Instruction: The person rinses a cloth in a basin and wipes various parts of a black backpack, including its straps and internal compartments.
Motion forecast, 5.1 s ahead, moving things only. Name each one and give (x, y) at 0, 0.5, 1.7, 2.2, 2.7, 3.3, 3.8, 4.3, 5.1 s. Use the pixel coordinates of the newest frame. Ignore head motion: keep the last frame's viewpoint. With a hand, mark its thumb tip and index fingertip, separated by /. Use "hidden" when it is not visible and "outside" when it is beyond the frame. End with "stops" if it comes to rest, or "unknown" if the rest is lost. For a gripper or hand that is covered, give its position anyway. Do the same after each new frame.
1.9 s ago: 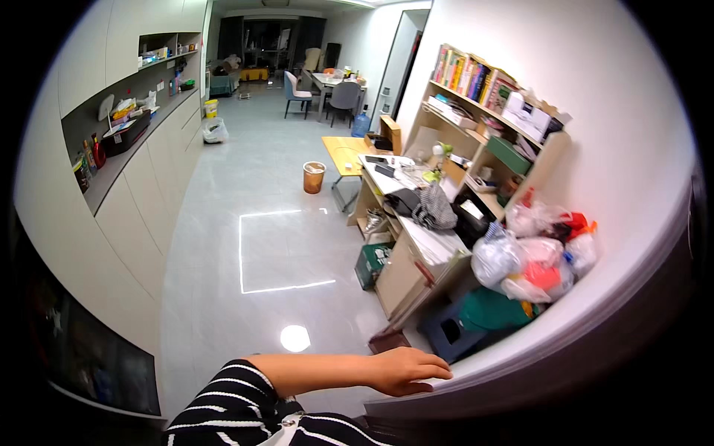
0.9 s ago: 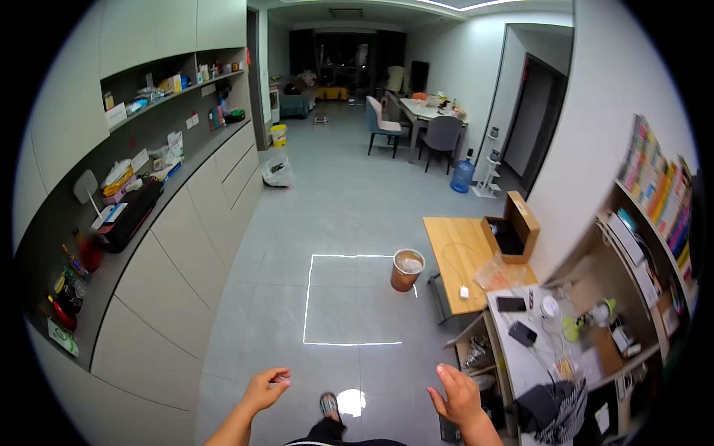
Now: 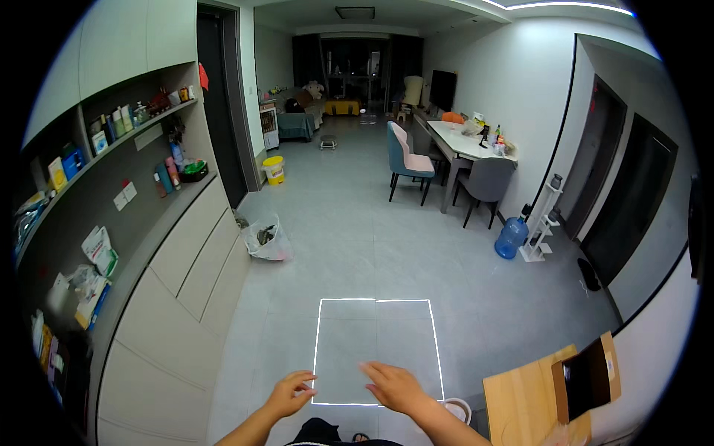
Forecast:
left hand: (314, 394)/(314, 379) (320, 225)/(321, 218) (344, 132)/(345, 133) (319, 151)/(317, 153) (354, 120)/(354, 122) (343, 124)/(342, 125) (361, 109)/(360, 111) (352, 110)/(351, 110) (358, 103)/(357, 104)
right hand: (369, 386)/(362, 364) (369, 242)/(369, 231) (365, 133)/(367, 132) (362, 114)/(361, 113) (377, 119)/(379, 121) (381, 120)/(382, 121) (388, 117)/(388, 118) (384, 105)/(384, 106) (384, 97)/(383, 99)

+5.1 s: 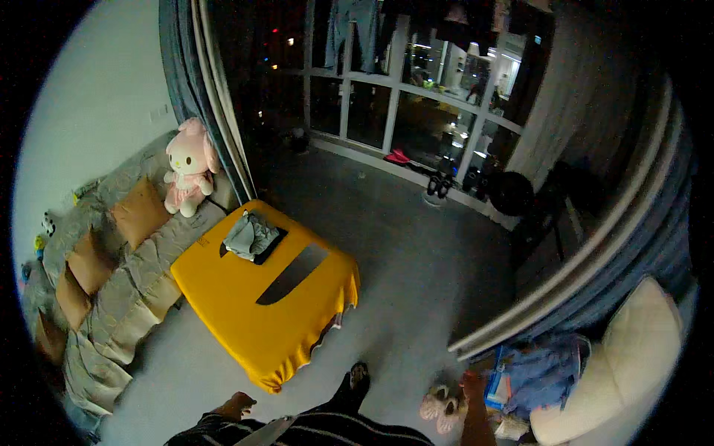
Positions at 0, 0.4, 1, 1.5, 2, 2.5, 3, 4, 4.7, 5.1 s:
left hand: (259, 409)/(255, 409) (330, 273)/(327, 275) (301, 218)/(298, 218) (238, 91)/(235, 95) (189, 86)/(187, 90) (187, 88)/(184, 90) (180, 99)/(177, 100) (203, 104)/(200, 103) (249, 102)/(247, 99) (309, 114)/(310, 110)
right hand: (478, 378)/(469, 379) (450, 329)/(449, 336) (392, 171)/(392, 176) (333, 153)/(335, 155) (266, 123)/(262, 122) (227, 94)/(224, 85) (203, 113)/(198, 109) (210, 113)/(207, 108) (267, 118)/(267, 108) (333, 135)/(338, 122)

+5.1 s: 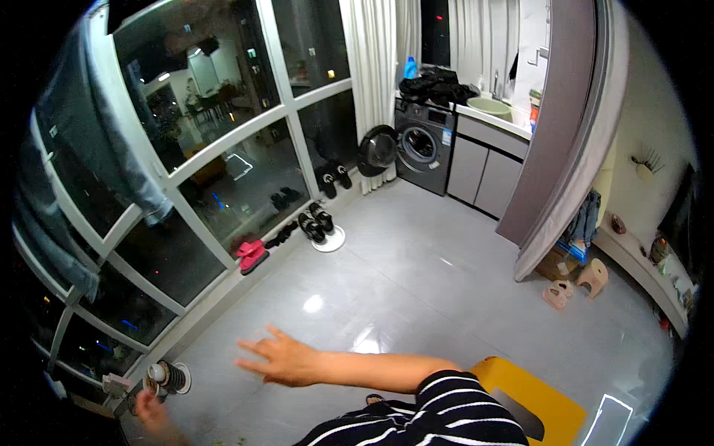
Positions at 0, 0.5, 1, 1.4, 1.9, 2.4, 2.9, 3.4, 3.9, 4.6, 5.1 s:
orange-brown cloth: hidden hidden (485, 112) (485, 112) (485, 112) (485, 112) (485, 112) (483, 118) (496, 102) (492, 115) (501, 102)
left hand: (158, 401)/(147, 392) (302, 256)/(299, 249) (427, 179)/(427, 177) (445, 147)/(444, 147) (470, 112)/(469, 112) (474, 105)/(470, 104) (475, 106)/(471, 102) (479, 106)/(476, 103) (489, 94)/(495, 102) (475, 101)/(467, 102) (475, 84)/(474, 84)
right hand: (265, 383)/(235, 365) (382, 270)/(377, 246) (464, 230)/(471, 220) (479, 165)/(481, 156) (497, 127)/(499, 124) (505, 108)/(506, 107) (507, 105)/(508, 105) (486, 124)/(484, 121) (500, 100)/(502, 104) (502, 116)/(508, 121) (512, 106)/(516, 110)

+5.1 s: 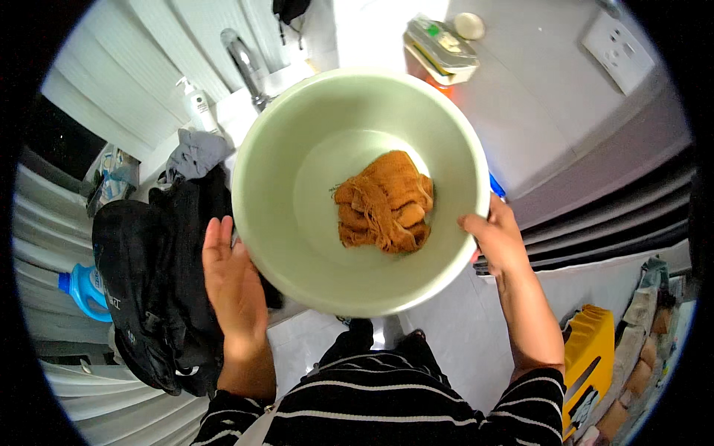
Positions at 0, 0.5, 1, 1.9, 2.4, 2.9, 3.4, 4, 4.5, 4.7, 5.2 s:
light green plastic basin: (360, 192) (475, 324) (468, 330) (468, 298) (391, 247) (346, 243) (347, 246) (337, 245) (354, 257) (359, 272) (493, 292)
orange-brown cloth: (384, 203) (467, 347) (462, 344) (469, 303) (380, 291) (344, 281) (348, 282) (342, 282) (364, 294) (372, 305) (430, 358)
black backpack: (156, 292) (156, 292) (156, 292) (156, 292) (156, 292) (157, 291) (156, 292) (151, 279) (98, 267) (93, 262) (310, 423)
left hand: (236, 245)/(219, 220) (485, 328)/(482, 291) (435, 336)/(420, 327) (413, 344)/(410, 335) (226, 347)/(166, 301) (184, 329)/(173, 321) (190, 353)/(157, 328) (119, 311)/(106, 314) unknown
right hand: (464, 219)/(462, 202) (521, 366)/(513, 360) (474, 365)/(476, 362) (501, 352)/(506, 332) (472, 320)/(464, 302) (436, 304)/(432, 291) (436, 303)/(429, 291) (436, 299)/(429, 290) (451, 311)/(442, 298) (453, 318)/(442, 309) (448, 333)/(432, 320)

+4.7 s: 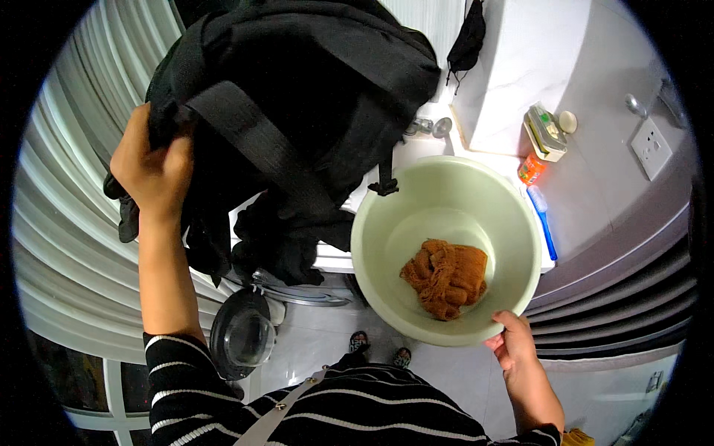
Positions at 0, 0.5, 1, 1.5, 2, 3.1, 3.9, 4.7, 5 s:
light green plastic basin: (446, 250) (530, 306) (499, 394) (474, 438) outside (462, 373) (472, 377) outside outside
orange-brown cloth: (444, 278) (456, 355) (461, 408) (461, 441) outside (458, 374) (464, 379) outside outside
black backpack: (284, 117) (415, 274) (411, 395) (521, 417) (470, 371) (424, 312) (433, 320) (529, 408) (558, 412)
blue scrub brush: (543, 220) (543, 220) (543, 220) (543, 220) (543, 220) (545, 213) (507, 360) outside outside
left hand: (176, 126)/(162, 108) (395, 388)/(380, 383) outside (491, 423)/(501, 413) (491, 364)/(484, 340) (429, 336)/(417, 321) (440, 337)/(432, 324) (528, 425)/(527, 410) (559, 428)/(556, 414)
right hand: (497, 311)/(489, 309) (486, 328)/(477, 317) (468, 432)/(469, 420) outside outside (548, 246)/(554, 235) (502, 389)/(507, 383) outside unknown

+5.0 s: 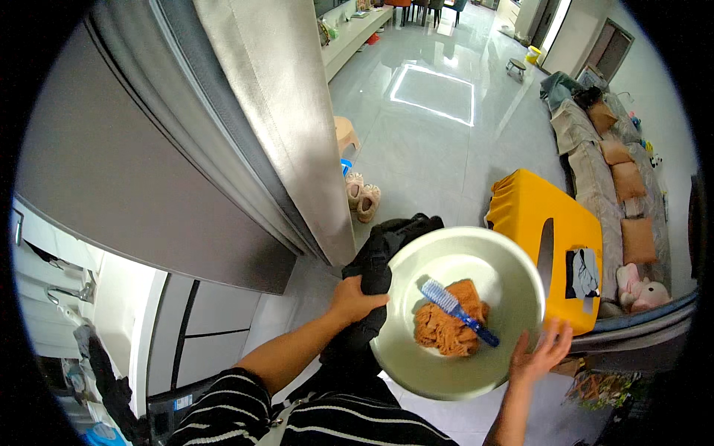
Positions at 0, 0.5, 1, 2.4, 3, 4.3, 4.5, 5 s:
light green plastic basin: (457, 312) (444, 300) (433, 321) (256, 386) (250, 395) (103, 320) (106, 321) (101, 329)
orange-brown cloth: (450, 320) (439, 311) (429, 341) (268, 404) (264, 410) (115, 338) (116, 337) (112, 343)
black backpack: (366, 284) (349, 289) (333, 356) outside outside (100, 401) (104, 403) (103, 408)
blue scrub brush: (459, 312) (447, 301) (436, 329) (268, 388) (262, 395) (121, 321) (123, 323) (118, 330)
left hand: (385, 297)/(370, 286) (374, 290)/(356, 279) (319, 349)/(315, 347) unknown
right hand: (528, 333)/(550, 318) (498, 340)/(492, 338) (496, 337)/(489, 337) (329, 401)/(330, 399) (319, 402)/(321, 399) (114, 314)/(124, 316) (115, 310)/(125, 315) (106, 320)/(121, 326)

